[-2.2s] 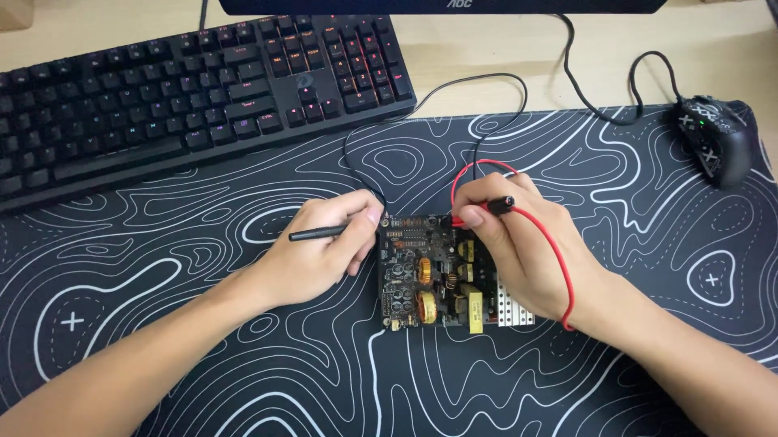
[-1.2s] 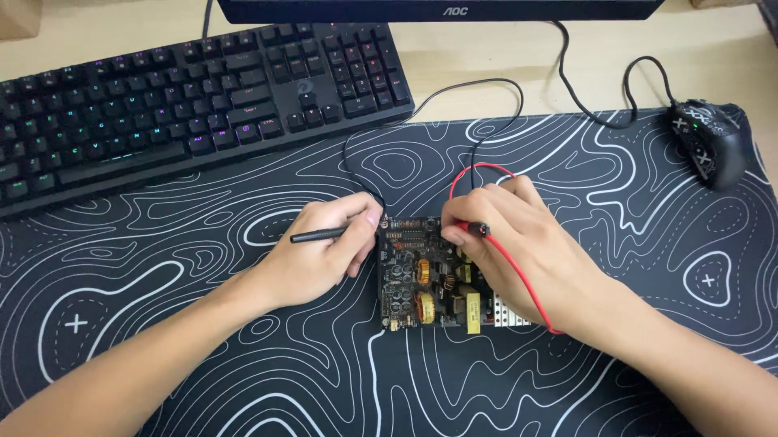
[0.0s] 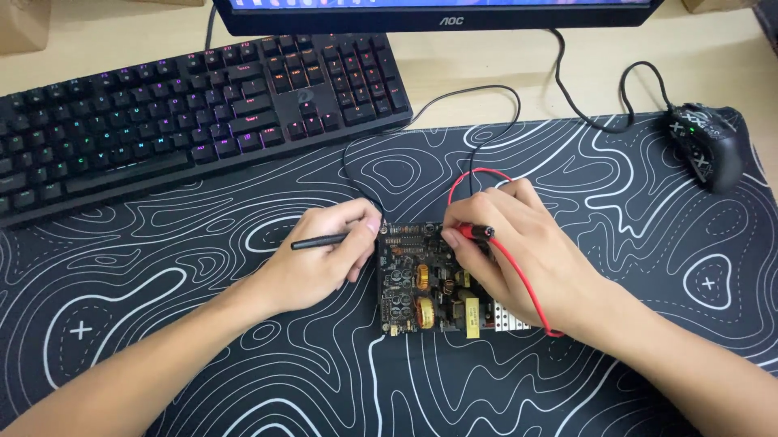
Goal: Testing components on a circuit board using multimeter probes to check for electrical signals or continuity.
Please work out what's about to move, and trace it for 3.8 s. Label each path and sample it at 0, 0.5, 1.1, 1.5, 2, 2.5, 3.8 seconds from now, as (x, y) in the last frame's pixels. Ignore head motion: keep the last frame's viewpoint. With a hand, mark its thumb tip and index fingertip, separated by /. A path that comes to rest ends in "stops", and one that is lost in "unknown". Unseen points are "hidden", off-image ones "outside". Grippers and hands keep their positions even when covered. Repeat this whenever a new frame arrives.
black multimeter probe: (334, 239) (336, 239) (336, 230) (338, 236) (336, 221) stops
left hand: (374, 224)/(368, 248) (380, 225)/(375, 252) (384, 219)/(372, 252) (389, 230)/(376, 251) (382, 220)/(368, 255) stops

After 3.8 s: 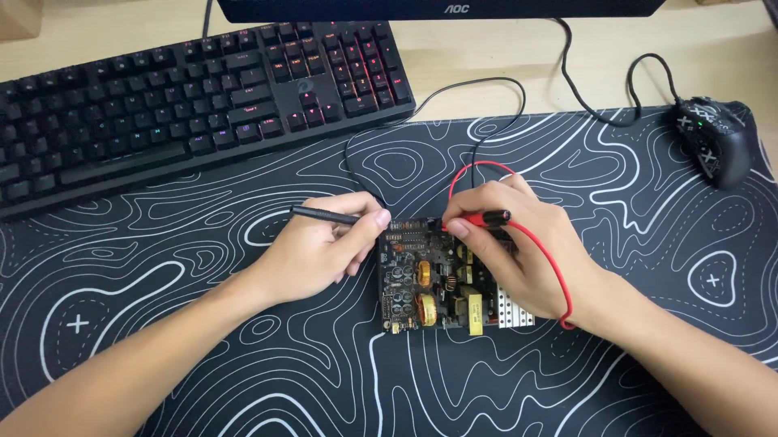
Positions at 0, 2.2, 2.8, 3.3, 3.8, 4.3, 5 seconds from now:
black multimeter probe: (336, 217) (338, 216) (336, 220) (336, 231) (336, 222) (335, 229) (339, 236)
red multimeter probe: (478, 220) (582, 279) (550, 176) (546, 185) (546, 187) stops
left hand: (384, 214)/(374, 247) (386, 213)/(369, 246) (383, 214)/(374, 244) (388, 225)/(380, 243) (385, 218)/(381, 243) (384, 221)/(392, 229) (381, 235)/(390, 225)
right hand: (458, 225)/(451, 221) (637, 334)/(624, 302) (558, 153)/(537, 188) (548, 162)/(528, 194) (549, 161)/(530, 194) (549, 158)/(521, 192) (544, 166)/(525, 196)

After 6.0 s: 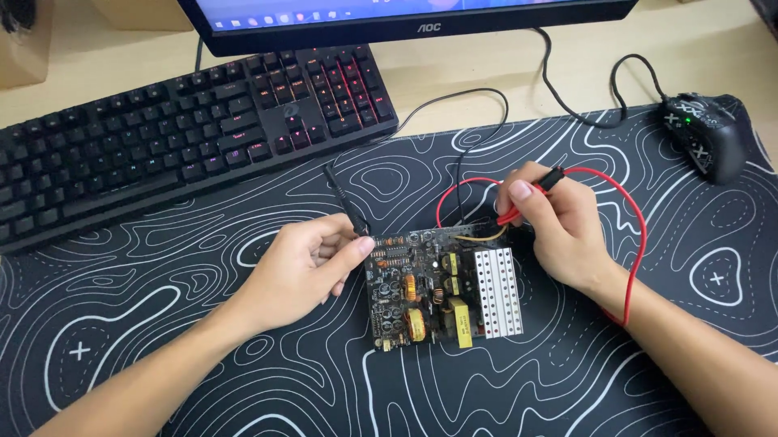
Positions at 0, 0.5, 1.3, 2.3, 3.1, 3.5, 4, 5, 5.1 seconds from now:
black multimeter probe: (346, 203) (345, 202) (367, 198) (367, 198) (368, 198) (366, 198) (327, 224) (337, 208) (337, 208)
left hand: (362, 245)/(372, 243) (360, 243)/(368, 248) (365, 247)/(369, 247) (361, 248)/(369, 245) (366, 244)/(369, 245) (376, 237)/(372, 251) (372, 251)/(376, 243) (366, 252)/(369, 238) (366, 252)/(369, 238)

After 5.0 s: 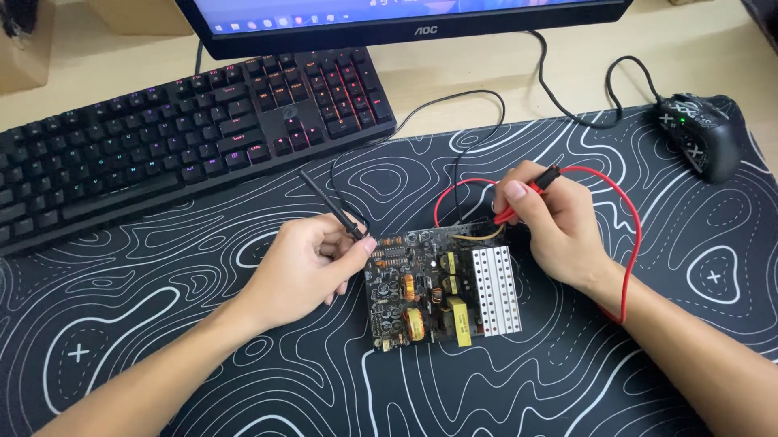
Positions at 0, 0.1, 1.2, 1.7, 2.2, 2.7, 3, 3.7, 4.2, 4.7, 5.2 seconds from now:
red multimeter probe: (517, 206) (517, 207) (498, 213) (488, 220) stops
right hand: (513, 181)/(496, 209) (512, 181)/(495, 209) (500, 191)/(478, 211) (491, 199)/(469, 217) stops

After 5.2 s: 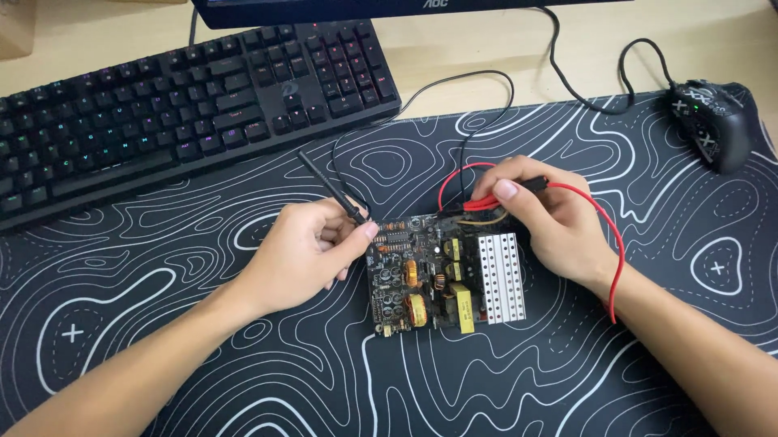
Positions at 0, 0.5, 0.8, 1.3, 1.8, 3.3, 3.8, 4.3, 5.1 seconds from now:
black multimeter probe: (336, 191) (336, 187) (337, 187) (336, 185) (339, 196) (341, 187) (360, 183) (372, 180) (371, 179)
red multimeter probe: (495, 199) (489, 210) (487, 212) stops
left hand: (362, 237)/(367, 224) (364, 233)/(372, 226) (366, 230)/(373, 228) (366, 228)/(373, 231) (366, 232)/(365, 241) (364, 226)/(371, 230) stops
right hand: (500, 178)/(478, 197) (490, 193)/(470, 205) (489, 198)/(468, 207) stops

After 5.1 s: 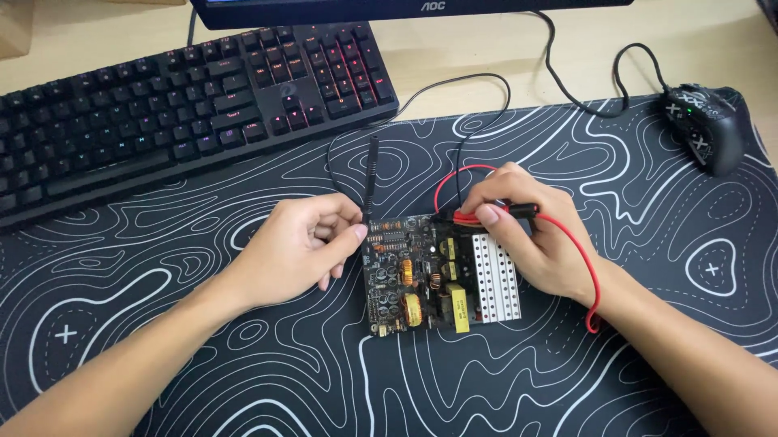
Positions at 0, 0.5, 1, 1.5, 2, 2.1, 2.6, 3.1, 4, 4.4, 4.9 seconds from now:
black multimeter probe: (370, 181) (386, 189) (379, 183) (387, 184) (390, 183) (391, 184) (391, 181) (375, 184) (366, 180) (367, 182) (380, 177)
red multimeter probe: (481, 216) (481, 217) (482, 216) (481, 216) (482, 216) (481, 216) (481, 216) (481, 216) (457, 209) (433, 215) (445, 219)
left hand: (356, 235)/(368, 233) (358, 236)/(369, 234) (361, 235)/(369, 231) (362, 233)/(371, 214) (363, 233)/(373, 227) (362, 234)/(372, 228) (368, 224)/(373, 213) (363, 228)/(375, 204) (367, 226)/(366, 211) (363, 228)/(367, 206) (362, 230)/(363, 224)
right hand: (485, 204)/(465, 211) (485, 205)/(465, 210) (484, 204)/(464, 209) (484, 202)/(464, 210) (485, 204)/(466, 209) (484, 204)/(465, 208) (484, 204)/(465, 209) (483, 202)/(464, 208) (443, 205)/(439, 212) (413, 207)/(420, 211) (429, 212)/(433, 216)

